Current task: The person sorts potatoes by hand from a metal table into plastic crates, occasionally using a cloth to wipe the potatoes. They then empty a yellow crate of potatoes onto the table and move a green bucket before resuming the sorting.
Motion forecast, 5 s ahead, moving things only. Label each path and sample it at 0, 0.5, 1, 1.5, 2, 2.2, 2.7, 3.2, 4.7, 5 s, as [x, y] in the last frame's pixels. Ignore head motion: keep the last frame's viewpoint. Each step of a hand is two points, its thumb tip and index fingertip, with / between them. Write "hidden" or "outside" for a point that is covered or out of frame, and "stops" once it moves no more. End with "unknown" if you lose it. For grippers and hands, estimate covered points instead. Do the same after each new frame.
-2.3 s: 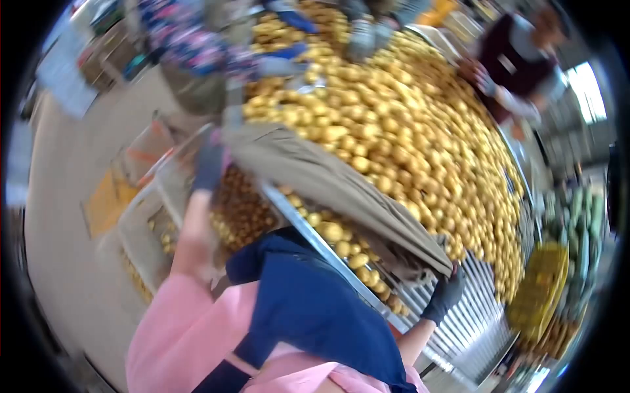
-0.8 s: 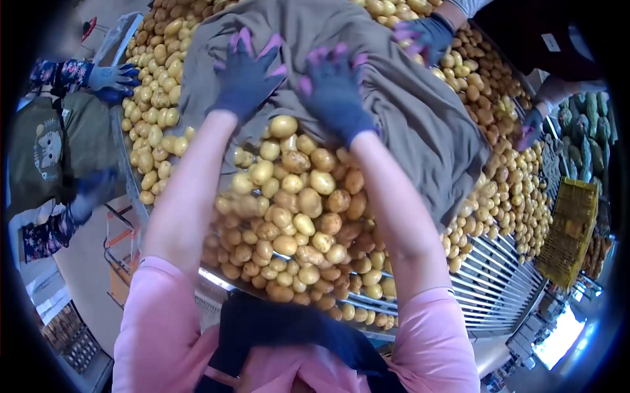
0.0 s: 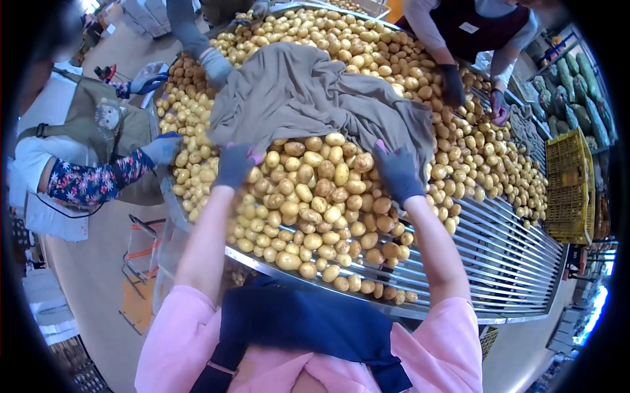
grey-brown cloth: [317, 100] [314, 107] [330, 214] [319, 186] [309, 111] [310, 111] [310, 152] [341, 198] [522, 276] [507, 280]
left hand: [257, 158]/[250, 152] [178, 151]/[183, 145] [222, 261]/[210, 246] [301, 215]/[288, 202] [293, 88]/[275, 73] [292, 125]/[281, 107] [299, 212]/[294, 193] [279, 186]/[276, 168] [480, 293]/[490, 281] [511, 295]/[508, 287]
right hand: [380, 166]/[383, 148] [464, 155]/[465, 148] [409, 275]/[428, 248] [342, 198]/[345, 167] [328, 82]/[341, 58] [335, 134]/[341, 113] [352, 218]/[353, 202] [465, 223]/[460, 217] [544, 304]/[549, 300] [527, 276]/[530, 274]

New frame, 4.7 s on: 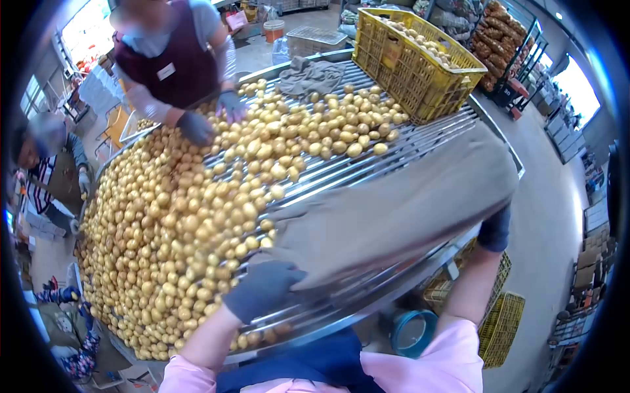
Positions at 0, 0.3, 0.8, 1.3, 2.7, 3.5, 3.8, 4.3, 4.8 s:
grey-brown cloth: [394, 211] [414, 212] [341, 173] [220, 254] [145, 272] [203, 265] [177, 288] [248, 323] [185, 321]
left hand: [295, 301]/[301, 279] [383, 253]/[382, 242] [307, 248]/[305, 248] [183, 331]/[176, 328] [147, 310]/[137, 299] [190, 321]/[194, 319] [171, 344]/[170, 337] [247, 362]/[248, 354] [168, 335]/[164, 330]
right hand: [486, 186]/[490, 174] [453, 174]/[456, 169] [355, 132]/[359, 125] [208, 218]/[205, 208] [131, 255]/[130, 251] [201, 196]/[201, 185] [179, 288]/[169, 279] [287, 306]/[287, 299] [154, 315]/[152, 306]

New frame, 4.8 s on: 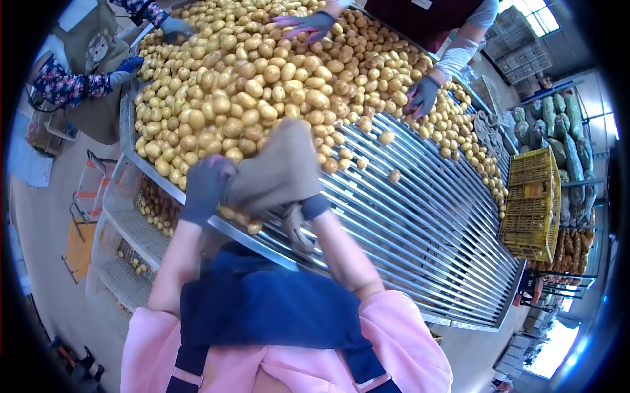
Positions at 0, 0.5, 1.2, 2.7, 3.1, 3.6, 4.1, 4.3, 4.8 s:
grey-brown cloth: [276, 182] [454, 268] [418, 269] stops
handful of small yellow potatoes: hidden hidden hidden hidden hidden [257, 190] [223, 191] [237, 193] [241, 207]
left hand: [231, 172]/[231, 163] [374, 299]/[395, 263] [266, 268]/[264, 245] [271, 200]/[275, 194] [273, 195]/[280, 196] [248, 166]/[267, 170] [216, 171]/[234, 172] [230, 170]/[247, 178] [237, 182]/[254, 189]
right hand: [272, 150]/[279, 139] [513, 282]/[527, 273] [354, 150]/[355, 151] [344, 119]/[347, 111] [342, 125]/[347, 122] [278, 174]/[284, 157] [271, 174]/[271, 166] [290, 170]/[292, 159] [295, 172]/[300, 157]

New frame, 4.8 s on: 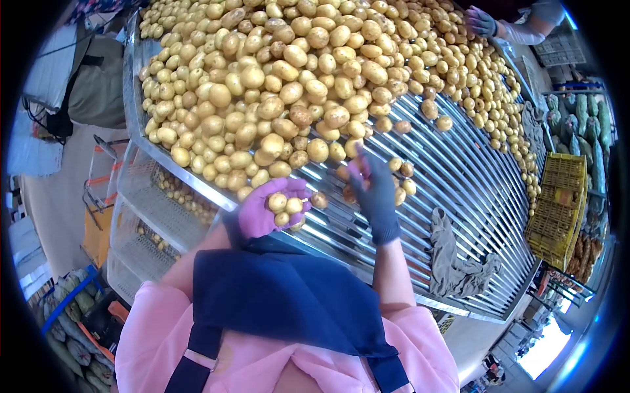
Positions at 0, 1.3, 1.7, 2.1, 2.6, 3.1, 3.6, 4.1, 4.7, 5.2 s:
handful of small yellow potatoes: [285, 208] [75, 184] hidden hidden hidden hidden hidden hidden hidden hidden
left hand: [279, 178]/[300, 185] [75, 202]/[83, 181] [145, 207]/[150, 197] [132, 202]/[136, 190] [246, 112]/[237, 86] [274, 131]/[267, 104] [275, 185]/[279, 164] [215, 123]/[215, 111] [244, 159]/[242, 151] [265, 154]/[283, 146]
right hand: [350, 167]/[357, 149] [334, 164]/[335, 137] [214, 210]/[192, 181] [313, 111]/[314, 88] [329, 175]/[338, 154] [314, 115]/[305, 100] [348, 155]/[342, 146] [317, 178]/[306, 167] [297, 145]/[297, 144] [307, 166]/[312, 143]

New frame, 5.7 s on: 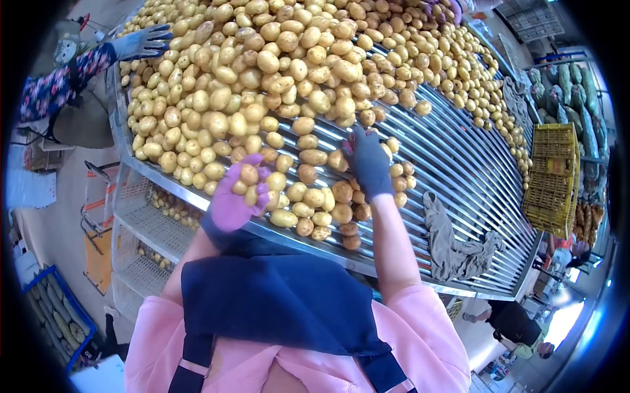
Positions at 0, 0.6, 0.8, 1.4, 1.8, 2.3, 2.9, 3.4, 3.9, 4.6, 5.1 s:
handful of small yellow potatoes: [249, 185] [264, 179] [264, 172] [246, 167] [138, 225] hidden hidden hidden hidden hidden hidden
left hand: [232, 167]/[256, 157] [256, 162]/[275, 154] [255, 153]/[271, 146] [229, 147]/[264, 142] [125, 223]/[127, 210] [125, 194]/[127, 179] [118, 225]/[120, 215] [214, 166]/[205, 147] [215, 168]/[207, 149] [232, 91]/[221, 69] [202, 38]/[192, 26]
right hand: [346, 145]/[354, 136] [319, 127]/[324, 111] [323, 114]/[324, 113] [246, 179]/[251, 141] [284, 141]/[277, 125] [210, 168]/[208, 141] [370, 185]/[391, 166] [391, 201]/[408, 191] stops

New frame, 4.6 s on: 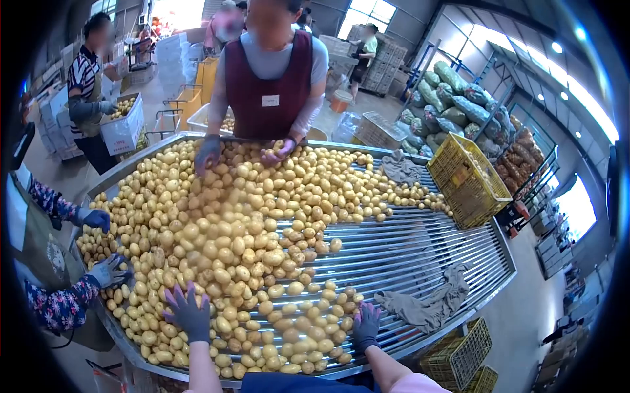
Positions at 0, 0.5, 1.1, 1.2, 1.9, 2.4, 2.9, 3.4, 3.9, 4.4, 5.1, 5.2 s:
left hand: [206, 301]/[189, 287] [161, 261]/[149, 252] [204, 276]/[192, 269] [183, 276]/[174, 269] [200, 353]/[181, 337] [138, 295]/[127, 288] [230, 287]/[228, 286] [167, 325]/[161, 316] [175, 340]/[169, 330] [184, 336]/[174, 328] [227, 333]/[221, 332] [232, 333]/[224, 332]
right hand: [356, 316]/[362, 303] [355, 316]/[363, 304] [355, 317]/[363, 304] [354, 318]/[362, 305] [316, 319]/[324, 301] [266, 340]/[258, 327] [265, 341]/[260, 330] [269, 341]/[260, 329] [229, 326]/[216, 319] [258, 334]/[246, 321] [283, 347]/[269, 341] [270, 351]/[258, 348]

